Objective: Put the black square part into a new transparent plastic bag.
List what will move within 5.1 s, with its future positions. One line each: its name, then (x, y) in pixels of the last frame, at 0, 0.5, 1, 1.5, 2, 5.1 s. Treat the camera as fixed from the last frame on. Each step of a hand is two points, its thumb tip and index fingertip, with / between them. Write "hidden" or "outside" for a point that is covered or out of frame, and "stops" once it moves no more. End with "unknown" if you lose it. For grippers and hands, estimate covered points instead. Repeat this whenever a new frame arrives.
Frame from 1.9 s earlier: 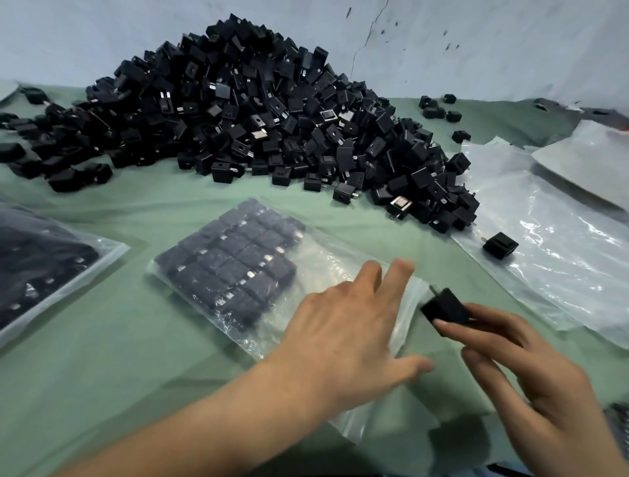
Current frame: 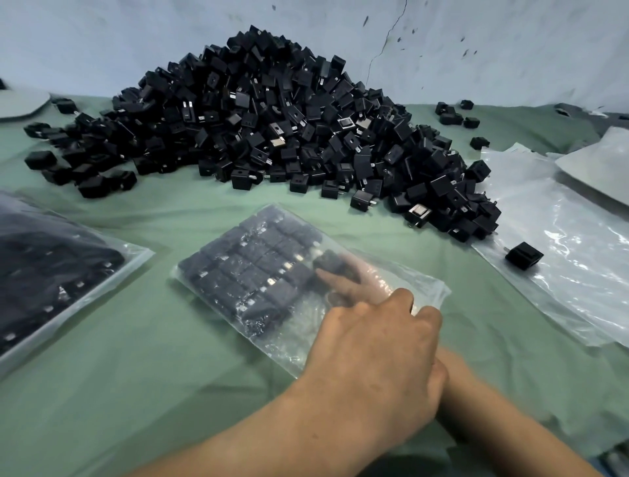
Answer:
clear zip bag partly filled with chargers: (305, 295) (304, 294) (307, 298) (307, 305) (307, 305) (329, 314)
black cube charger: hidden hidden hidden (394, 306) (431, 298) hidden
left hand: (442, 335)/(423, 326) (438, 335)/(422, 329) (421, 277)/(403, 299) (381, 287)/(399, 258) (428, 300)/(437, 264) (395, 216)/(388, 178)

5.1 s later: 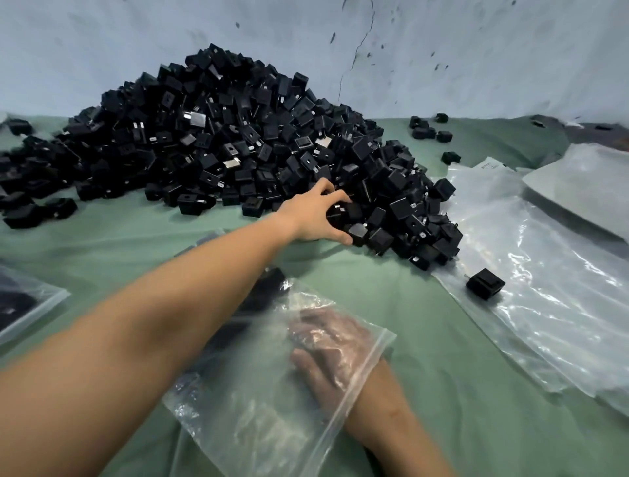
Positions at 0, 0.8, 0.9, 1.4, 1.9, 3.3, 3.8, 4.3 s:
clear zip bag partly filled with chargers: (265, 359) (263, 363) (263, 363) (263, 363) (263, 363) hidden (295, 353) (278, 359)
handful of black cube chargers: (339, 213) (184, 273) (175, 333) (186, 374) (102, 295) (95, 291) (98, 294) (101, 301)
black cube charger: hidden (220, 233) (237, 274) (273, 304) (445, 379) hidden (181, 398) (181, 398)
left hand: (352, 241)/(347, 199) (199, 246)/(209, 232) (196, 308)/(215, 288) (185, 337)/(253, 312) (109, 261)/(145, 248) (92, 255)/(126, 245) (98, 260)/(136, 247) (103, 264)/(141, 251)
right hand: (292, 344)/(291, 321) (379, 394)/(367, 402) (381, 359)/(370, 374) (209, 347)/(194, 295) (405, 402)/(418, 374) unknown

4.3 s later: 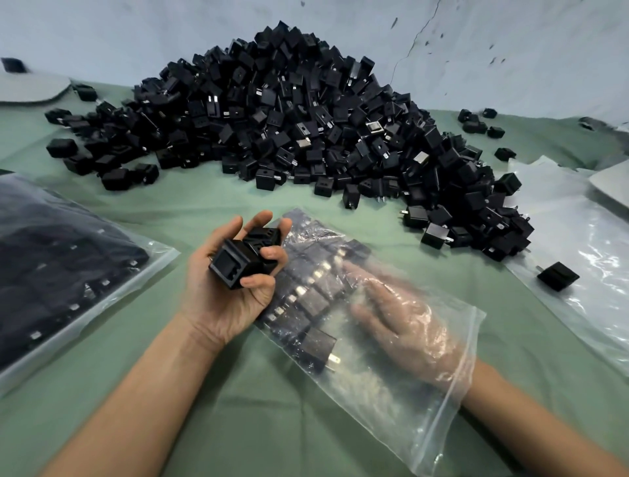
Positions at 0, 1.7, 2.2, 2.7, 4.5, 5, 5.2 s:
handful of black cube chargers: (244, 258) (250, 260) (255, 263) (258, 263) (303, 268) (308, 279) (316, 305)
left hand: (249, 224)/(275, 216) (256, 227)/(281, 219) (262, 227)/(288, 220) (266, 228)/(291, 220) (327, 236)/(363, 234) (338, 253)/(361, 249) (357, 277)/(397, 266)

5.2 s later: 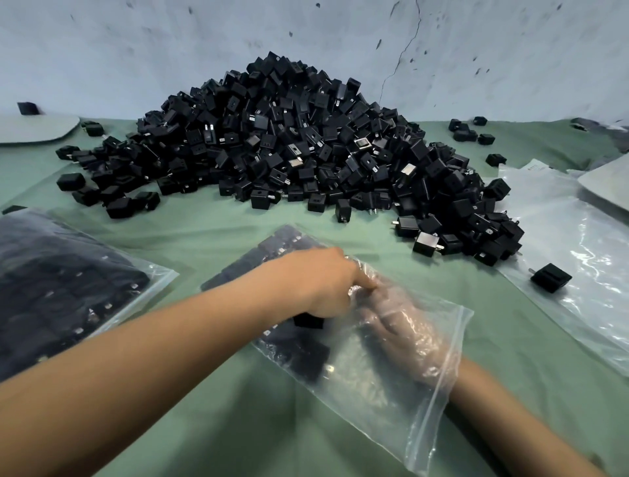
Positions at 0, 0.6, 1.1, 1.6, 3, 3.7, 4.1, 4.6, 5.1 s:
clear zip bag partly filled with chargers: (346, 339) (345, 333) (340, 340) (340, 340) (335, 333) (339, 337) (339, 337) (344, 333) (336, 331)
handful of black cube chargers: (310, 319) (242, 248) (361, 299) (210, 264) (239, 273) (373, 343) (259, 284) (257, 289) (267, 272)
black cube charger: hidden (246, 245) (381, 293) (480, 360) (325, 334) stops
black cube charger: hidden hidden hidden hidden (238, 251) (398, 349) (479, 370) (366, 330) (339, 314)
left hand: (347, 289)/(386, 276) (251, 225)/(264, 223) (372, 264)/(382, 257) (205, 237)/(211, 226) (241, 264)/(245, 232) (406, 349)/(415, 345) (267, 239)/(293, 242) (259, 247)/(290, 248) (269, 293)/(271, 253)

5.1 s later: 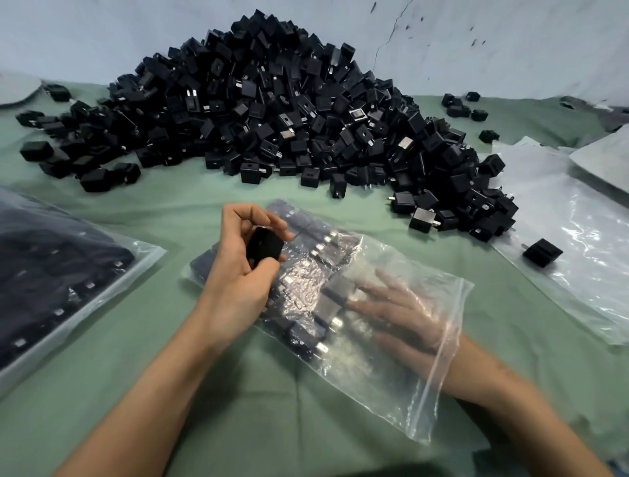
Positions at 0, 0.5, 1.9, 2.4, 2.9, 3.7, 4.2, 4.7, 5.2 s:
clear zip bag partly filled with chargers: (339, 307) (343, 315) (357, 316) (354, 315) (352, 314) (343, 313) (343, 309) (338, 316) (338, 316)
handful of black cube chargers: (264, 247) (335, 259) hidden hidden (375, 283) (349, 269) stops
handful of black cube chargers: hidden (424, 211) hidden (439, 210) (360, 162) (252, 244) (265, 249) (291, 260) (274, 253)
black cube charger: hidden hidden hidden hidden hidden (237, 215) (248, 216) (291, 219) (410, 236)
left hand: (266, 269)/(269, 226) (331, 270)/(338, 239) (457, 238)/(458, 170) (449, 226)/(447, 207) (389, 114)/(385, 128) (221, 195)/(266, 190) (230, 187)/(281, 199) (280, 201)/(314, 203) (251, 193)/(294, 176)
right hand: (371, 333)/(346, 299) (490, 368)/(462, 359) (410, 331)/(379, 313) unknown

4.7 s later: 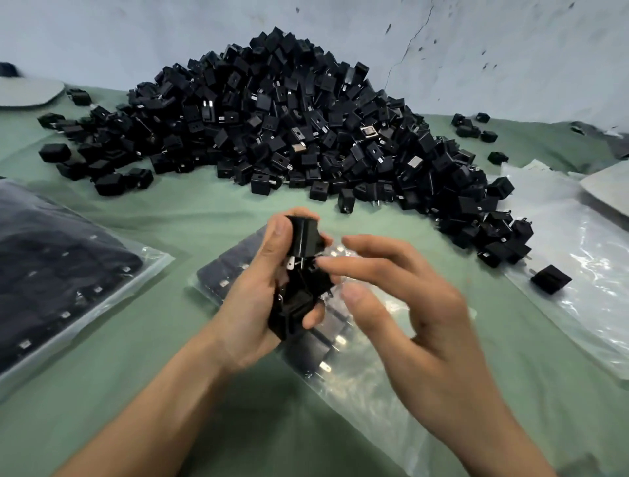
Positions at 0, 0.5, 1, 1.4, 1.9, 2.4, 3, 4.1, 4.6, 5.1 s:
clear zip bag partly filled with chargers: (339, 339) (339, 339) (349, 331) stops
handful of black cube chargers: (298, 275) (283, 268) (274, 265) (276, 266) (276, 267) (294, 279) (303, 291) (257, 268) (262, 266) (271, 266)
black cube charger: (302, 237) (420, 262) (439, 347) (422, 325) (387, 282) (371, 271) stops
black cube charger: hidden (282, 232) (274, 231) (276, 231) (276, 233) (302, 233) (341, 285) (403, 373) (369, 379) (348, 376)
left hand: (292, 218)/(324, 221) (263, 209)/(306, 193) (250, 204)/(294, 189) (250, 206)/(294, 196) (252, 207)/(295, 198) (304, 234)/(317, 213) (372, 299)/(342, 277) (254, 251)/(248, 221) (261, 238)/(259, 215) (271, 232)/(274, 216)
right hand: (341, 282)/(319, 264) (441, 288)/(425, 266) (450, 360)/(435, 349) (423, 375)/(413, 341) (377, 324)/(375, 304) (472, 358)/(451, 357) (357, 323)/(350, 281) (408, 373)/(419, 376) (380, 405)/(382, 403) (375, 405)/(356, 385)

